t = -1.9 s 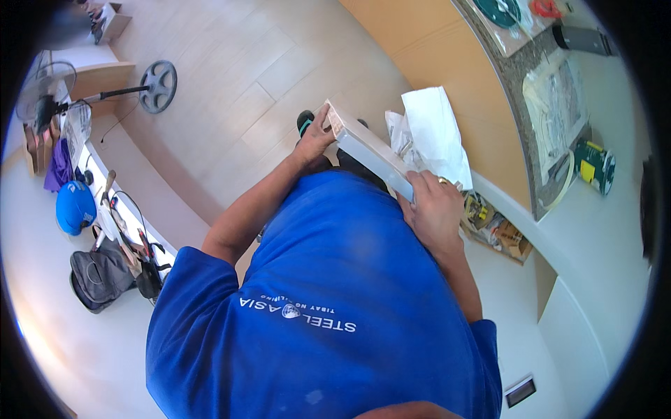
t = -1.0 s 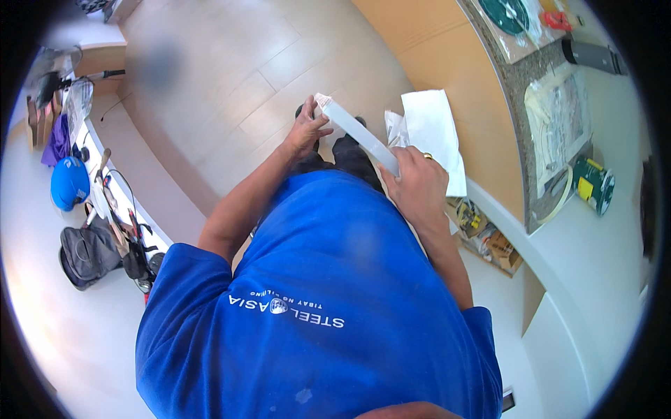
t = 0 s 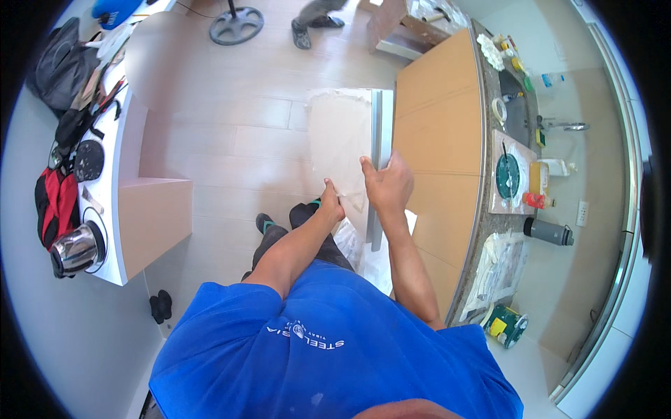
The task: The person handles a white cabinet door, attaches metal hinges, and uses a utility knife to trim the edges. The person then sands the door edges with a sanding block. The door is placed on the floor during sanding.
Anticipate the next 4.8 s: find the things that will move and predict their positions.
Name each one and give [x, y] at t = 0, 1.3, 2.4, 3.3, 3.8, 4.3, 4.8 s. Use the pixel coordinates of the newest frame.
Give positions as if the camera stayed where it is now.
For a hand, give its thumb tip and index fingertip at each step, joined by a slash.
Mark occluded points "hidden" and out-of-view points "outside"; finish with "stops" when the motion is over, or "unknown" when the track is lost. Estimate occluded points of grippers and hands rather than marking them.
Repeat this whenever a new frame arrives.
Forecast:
white cabinet door: [349, 157] [284, 142] [313, 125] [300, 97] [269, 102] [248, 139] [266, 145]
left hand: [327, 180]/[343, 180] [269, 142]/[290, 140] [268, 145]/[280, 147] [196, 112]/[202, 101] [214, 113]/[231, 104] [261, 141]/[279, 130] [270, 142]/[288, 137]
right hand: [364, 161]/[382, 168] [276, 204]/[305, 124] [340, 201]/[348, 151] [385, 205]/[392, 162] [333, 274]/[342, 218] [268, 275]/[271, 178] [255, 216]/[270, 118]

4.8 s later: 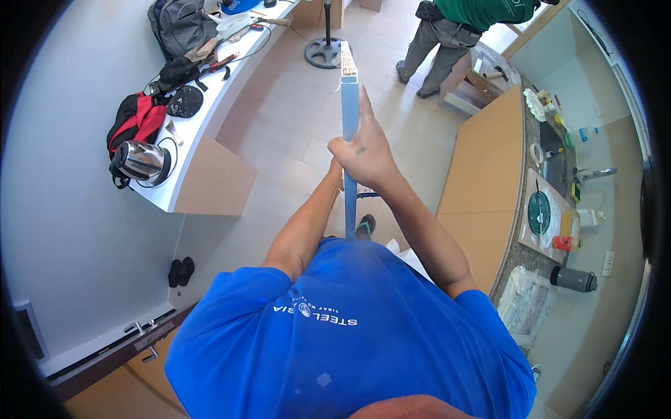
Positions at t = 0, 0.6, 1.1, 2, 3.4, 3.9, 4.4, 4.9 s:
white cabinet door: [349, 120] [352, 131] [348, 138] [349, 136] [361, 124] [368, 116] [345, 120] [340, 132]
left hand: [348, 131]/[362, 134] [351, 146]/[364, 150] [353, 155]/[365, 162] [351, 157]/[364, 163] [323, 131]/[332, 141] unknown
right hand: [337, 138]/[364, 84] [339, 137]/[366, 96] [340, 137]/[368, 100] [341, 143]/[368, 104] [365, 155]/[388, 124] [336, 147]/[391, 101] [324, 142]/[374, 92] [325, 146]/[357, 100]

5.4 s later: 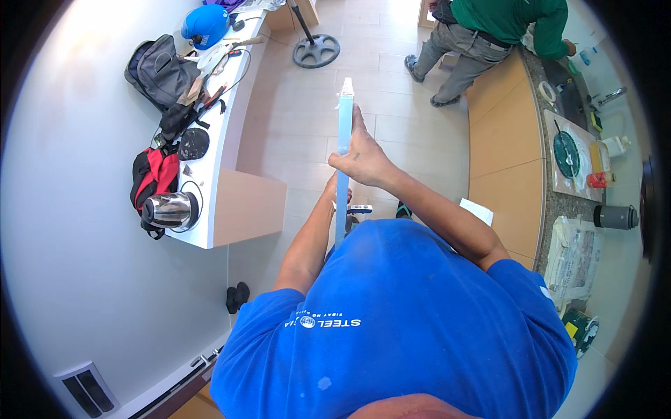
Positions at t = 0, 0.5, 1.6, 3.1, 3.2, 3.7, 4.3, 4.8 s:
white cabinet door: [344, 141] [346, 146] [337, 120] [350, 111] [351, 112] [366, 117] [379, 126] [373, 115]
right hand: [334, 154]/[352, 103] [333, 159]/[361, 112] [356, 138]/[325, 103] [401, 35]/[366, 51] [399, 71]/[381, 76] [387, 118]/[383, 112] [420, 178]/[415, 163] [480, 103]/[460, 109]

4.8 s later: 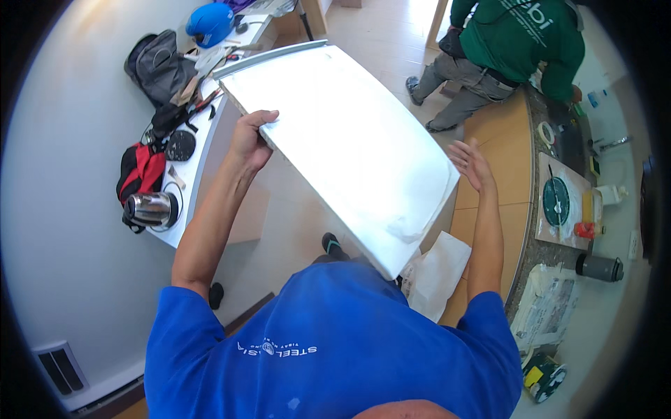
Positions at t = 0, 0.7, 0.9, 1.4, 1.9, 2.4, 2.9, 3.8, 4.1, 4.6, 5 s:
white cabinet door: [351, 147] [355, 94] [343, 116] [359, 139] [360, 160] [358, 162] [362, 163] [360, 165] stops
left hand: [276, 112]/[282, 107] [303, 134]/[317, 101] [247, 216]/[289, 121] [353, 146]/[329, 87] [357, 142]/[332, 98] [357, 143]/[336, 101] [362, 147]/[340, 107] [363, 152]/[346, 111] [345, 146]/[334, 109] [338, 148]/[331, 115] [344, 151]/[333, 114]
right hand: [474, 140]/[453, 144] [402, 136]/[383, 143] [392, 150]/[373, 157] [372, 171]/[355, 180] [371, 187]/[357, 200] [370, 191]/[354, 198] [369, 191]/[355, 202] [362, 193]/[346, 203] [371, 189]/[354, 195] [374, 192]/[358, 196] [372, 193]/[358, 199]

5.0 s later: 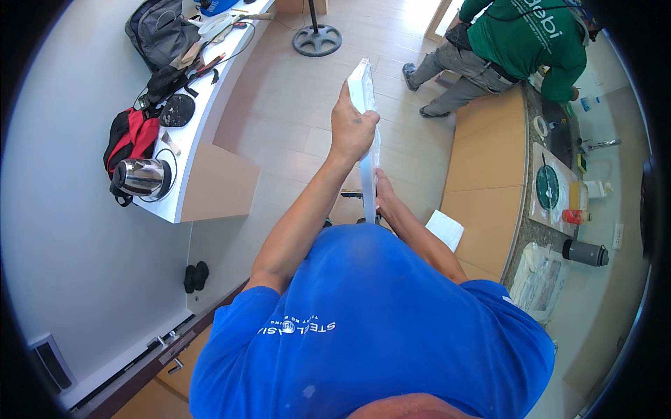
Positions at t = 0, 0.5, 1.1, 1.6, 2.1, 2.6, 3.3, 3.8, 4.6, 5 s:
white cabinet door: [369, 131] [372, 131] [370, 131] [356, 110] [385, 94] [404, 85] [415, 76] [411, 84] [436, 63] [445, 42]
left hand: [371, 114]/[360, 80] [378, 113]/[363, 78] [376, 113]/[359, 76] [335, 124]/[325, 99] [346, 152]/[341, 137] [354, 159]/[351, 140] [361, 165]/[361, 145] [359, 166]/[359, 147] [353, 159]/[355, 133] [327, 113]/[333, 90]
right hand: [377, 166]/[360, 171] [377, 162]/[364, 176] [376, 165]/[365, 176] [390, 147]/[376, 154] [430, 125]/[424, 138] [450, 123]/[449, 132] [468, 124]/[456, 128] [466, 128]/[455, 128] [491, 129]/[474, 134] [487, 131]/[473, 119]

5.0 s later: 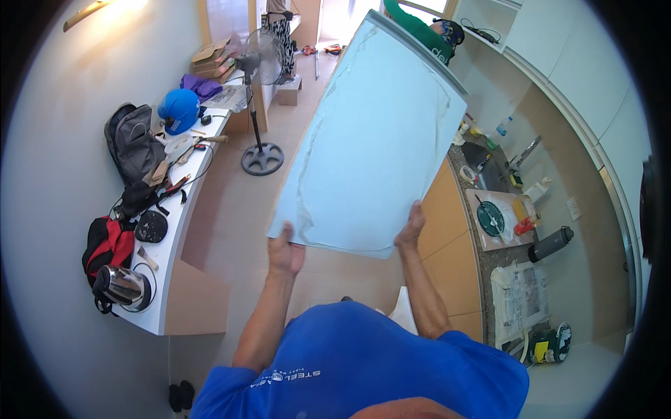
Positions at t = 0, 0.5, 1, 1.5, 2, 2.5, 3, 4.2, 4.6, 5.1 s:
white cabinet door: [367, 141] [354, 147] [349, 141] [315, 166] [292, 175] [297, 204] [298, 214] [249, 230] [252, 243] [278, 237]
left hand: [289, 221]/[290, 202] [289, 86]/[281, 78] [340, 42]/[323, 34] [337, 54]/[315, 37] [206, 192]/[213, 182] [220, 192]/[228, 193] [225, 202]/[235, 206] [257, 244]/[270, 253] [265, 266]/[280, 274] [285, 258]/[297, 267]
right hand: [417, 199]/[404, 195] [367, 191]/[344, 190] [359, 194]/[372, 180] [361, 161]/[360, 156] [360, 143]/[348, 153] [365, 173]/[335, 164] [360, 183]/[333, 167] [283, 189]/[275, 159] [282, 198]/[281, 169] [322, 207]/[328, 161]

